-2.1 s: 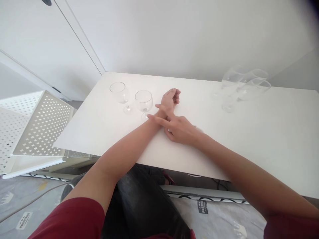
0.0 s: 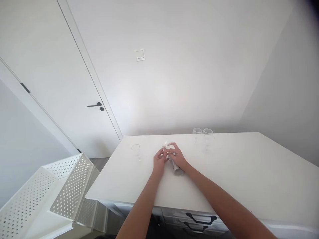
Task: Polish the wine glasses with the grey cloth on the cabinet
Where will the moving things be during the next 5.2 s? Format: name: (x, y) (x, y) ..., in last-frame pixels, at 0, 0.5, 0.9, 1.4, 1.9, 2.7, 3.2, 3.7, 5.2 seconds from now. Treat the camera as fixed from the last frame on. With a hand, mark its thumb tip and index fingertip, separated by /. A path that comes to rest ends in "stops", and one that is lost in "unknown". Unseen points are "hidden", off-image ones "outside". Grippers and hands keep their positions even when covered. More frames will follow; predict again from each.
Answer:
grey cloth: (176, 166) (179, 161) (177, 158) (175, 154) (170, 160) (178, 154) (179, 157) (178, 152) (175, 153)
clear wine glass: (166, 145) (172, 151) (169, 150) (163, 151) (160, 157) (167, 152) (167, 155) (169, 152) (168, 154)
left hand: (167, 152)/(165, 148) (166, 154)/(165, 153) (162, 154)/(162, 155) (152, 152)/(154, 156) (148, 154)/(150, 156) (160, 153)/(158, 158) (157, 153)/(156, 159) (165, 154)/(160, 158) (163, 156)/(160, 161)
right hand: (169, 152)/(168, 151) (177, 149)/(178, 143) unknown

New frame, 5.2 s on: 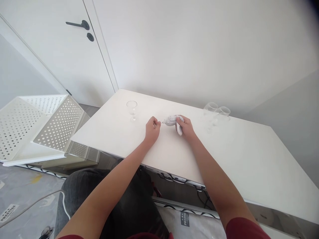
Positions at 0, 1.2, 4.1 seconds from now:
clear wine glass: (167, 121) (176, 124) (172, 118)
left hand: (161, 122)/(156, 126) (170, 131)/(168, 137) (169, 126)/(166, 133)
right hand: (177, 117)/(173, 119) (184, 115)/(182, 118) unknown

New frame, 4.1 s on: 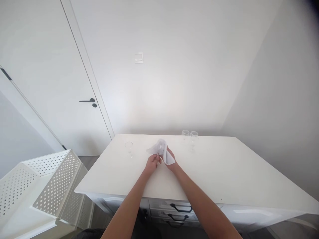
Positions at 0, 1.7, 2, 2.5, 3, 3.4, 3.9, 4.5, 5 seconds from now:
grey cloth: hidden (155, 153) (154, 162) (154, 155) (160, 154) (160, 154) (157, 150) (162, 155) (155, 171)
clear wine glass: (160, 148) (159, 148) (151, 154) (147, 153) (148, 156) (149, 157) (148, 152) (147, 154) (151, 152)

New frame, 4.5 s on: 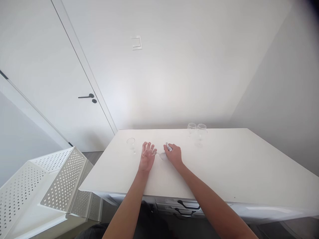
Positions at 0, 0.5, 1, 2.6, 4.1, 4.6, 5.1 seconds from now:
grey cloth: (166, 151) (160, 167) (165, 162) (165, 150) (157, 150) (158, 156) (157, 155)
clear wine glass: (151, 151) (155, 148) (169, 139) hidden hidden hidden hidden
clear wine glass: (132, 145) (132, 145) (132, 145) (154, 147) (151, 146) (151, 150) (151, 150)
left hand: (149, 153)/(146, 143) (159, 151)/(153, 143) (152, 147)/(150, 145) (149, 145)/(148, 142) (152, 147)/(151, 145) stops
right hand: (163, 146)/(168, 152) (159, 164)/(155, 159) (169, 156)/(168, 151) (167, 145)/(167, 144) (154, 155)/(155, 154) (158, 152)/(161, 156) (158, 151)/(160, 155)

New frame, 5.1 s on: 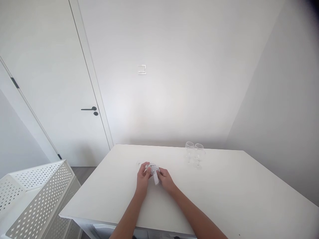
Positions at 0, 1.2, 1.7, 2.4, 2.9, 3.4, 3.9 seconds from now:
grey cloth: (155, 175) (162, 172) (162, 171) (170, 166) (168, 165) (157, 170) (157, 175)
clear wine glass: (149, 169) (153, 169) (153, 169) (161, 164) (163, 168) (155, 170) (154, 173)
left hand: (150, 166)/(150, 164) (153, 169)/(153, 165) (153, 169)/(152, 164) (157, 173)/(156, 176) (160, 174)/(163, 173) (158, 173)/(157, 177) (153, 169)/(154, 174)
right hand: (155, 170)/(158, 175) (162, 169)/(163, 173) (161, 169)/(161, 173) (169, 159)/(168, 166) (171, 160)/(171, 167) (158, 172)/(155, 162) (158, 172)/(155, 164)

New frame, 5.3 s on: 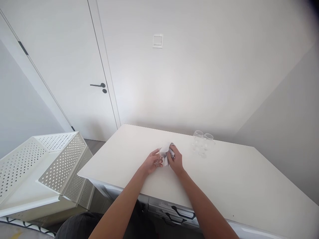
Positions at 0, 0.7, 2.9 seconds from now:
left hand: (162, 155)/(163, 152) (161, 152)/(163, 155) (161, 150)/(163, 159)

